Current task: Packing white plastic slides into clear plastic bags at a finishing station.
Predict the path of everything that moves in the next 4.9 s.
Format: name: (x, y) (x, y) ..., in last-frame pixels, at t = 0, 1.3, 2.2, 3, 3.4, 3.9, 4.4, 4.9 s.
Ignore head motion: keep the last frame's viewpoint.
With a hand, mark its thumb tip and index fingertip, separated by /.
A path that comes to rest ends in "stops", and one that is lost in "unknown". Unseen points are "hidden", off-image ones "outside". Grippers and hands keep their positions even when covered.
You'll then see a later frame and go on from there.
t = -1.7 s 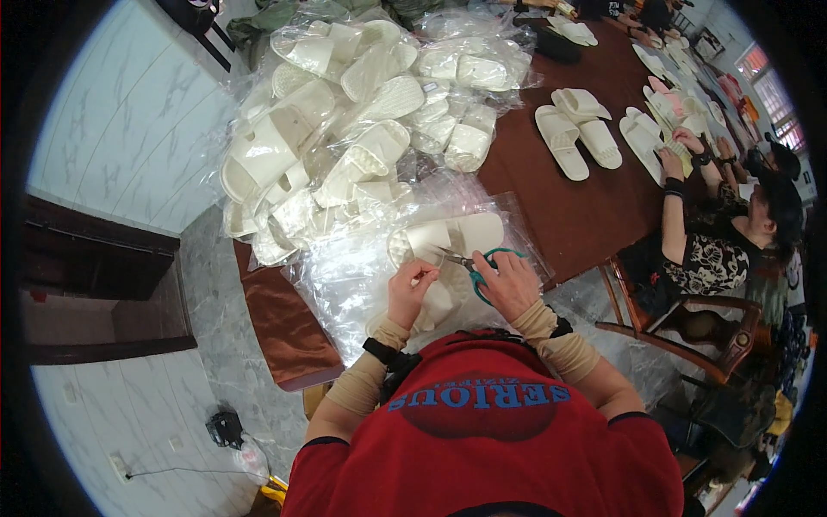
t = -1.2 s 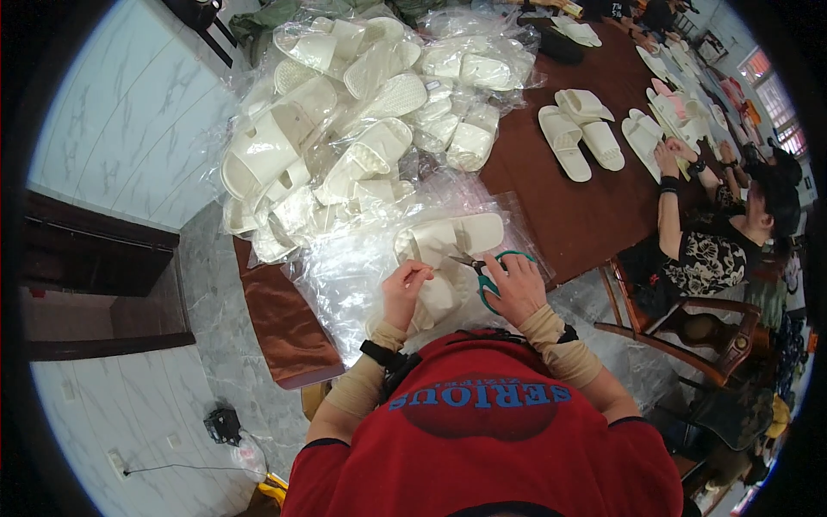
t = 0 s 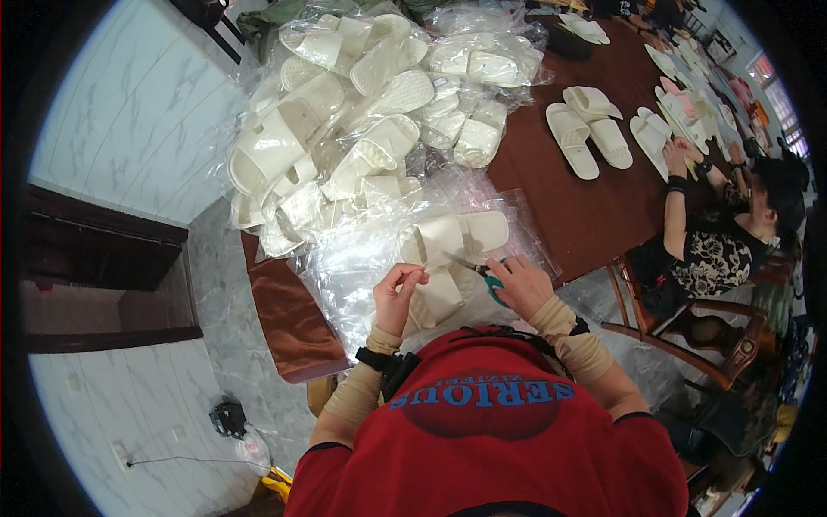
green-handled scissors: (486, 273) (549, 221) stops
white plastic slide: (455, 237) (455, 237) (444, 240) (488, 218) (494, 226) (436, 226) (570, 143) (575, 152)
white plastic slide: (437, 296) (437, 296) (437, 296) (439, 293) (427, 265) (424, 244) hidden hidden
thin plastic tag string: (425, 271) (290, 326) hidden hidden hidden hidden hidden hidden
stack of empty clear plastic bags: (384, 258) (384, 258) (384, 258) (384, 258) (384, 258) (384, 258) (384, 258) (415, 253)
left hand: (418, 274)/(422, 271) (255, 322)/(259, 318) (274, 360)/(271, 357) (419, 311)/(413, 289) (413, 287)/(408, 273) (422, 262)/(417, 245) (338, 288)/(291, 283) (365, 276)/(327, 256)
right hand: (498, 289)/(494, 262) (551, 227)/(555, 205) (473, 214)/(474, 209) (492, 234)/(491, 227) (507, 249)/(508, 235) (453, 276)/(454, 258) (530, 193)/(540, 178) (425, 366)/(384, 357)

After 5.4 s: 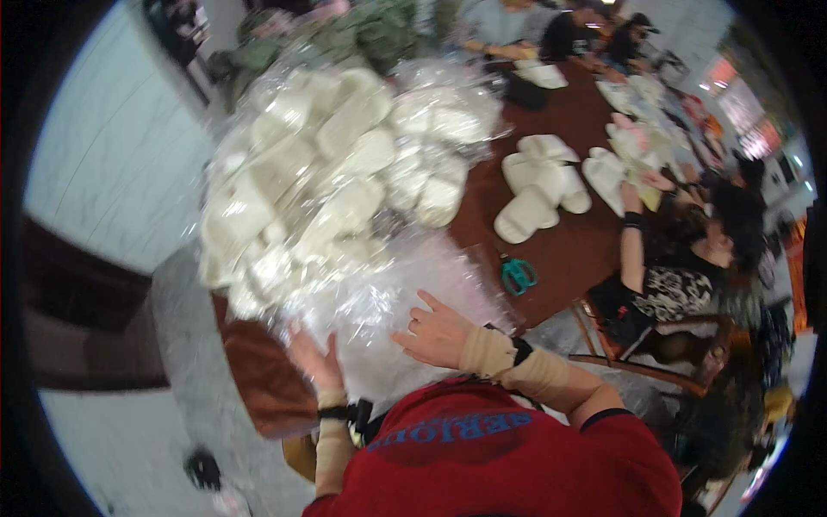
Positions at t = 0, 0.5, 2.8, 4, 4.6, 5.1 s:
stack of empty clear plastic bags: (394, 310) (402, 312) (632, 145) (584, 200) stops
pair of white plastic slides: (342, 237) (342, 237) (342, 237) (341, 253) (348, 252) (392, 295)
clear plastic bag: (342, 239) (342, 239) (342, 239) (345, 252) (354, 257) (401, 294)
left hand: (335, 335)/(297, 319) (337, 341)/(298, 333) (393, 326)/(381, 315) (306, 426)/(303, 420) (365, 327)/(364, 317) (356, 301)/(352, 290)
right hand: (412, 357)/(404, 341) (448, 328)/(455, 320) (622, 186)/(619, 173) (390, 281)/(371, 249) (370, 235)/(346, 225) (411, 333)/(407, 318)

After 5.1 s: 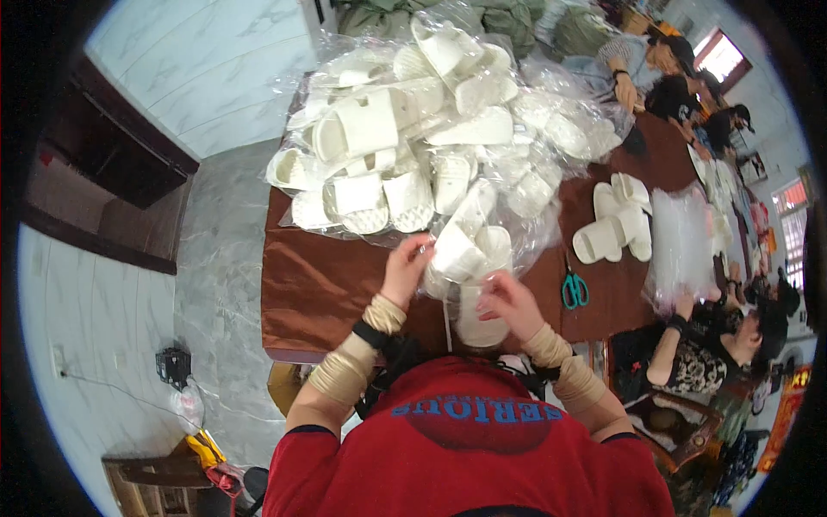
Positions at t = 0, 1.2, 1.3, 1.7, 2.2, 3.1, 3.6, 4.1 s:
pair of white plastic slides: (473, 258) (466, 280) (469, 280) (459, 278) (467, 273) (539, 239) (514, 261) (621, 230)
clear plastic bag: (481, 261) (472, 284) (476, 282) (474, 282) (476, 278) (470, 285) (482, 278) (482, 278)
left hand: (432, 253)/(431, 241) (402, 319)/(407, 297) (402, 311)/(406, 288) (420, 285)/(423, 257) (421, 282)/(421, 255) (419, 282)/(416, 257) stops
right hand: (479, 300)/(479, 286) (506, 288)/(507, 284) (508, 281)/(515, 276) (488, 273)/(499, 265) (510, 271)/(514, 262) (594, 234)/(598, 230) (552, 242)/(560, 246) (649, 229)/(651, 235)

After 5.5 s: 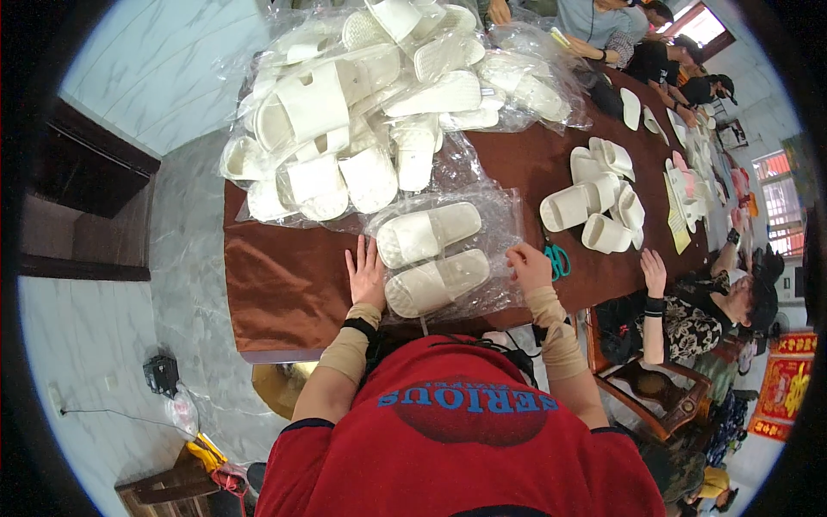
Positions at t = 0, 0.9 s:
right hand: (505, 256)/(506, 259) (534, 226)/(522, 233)

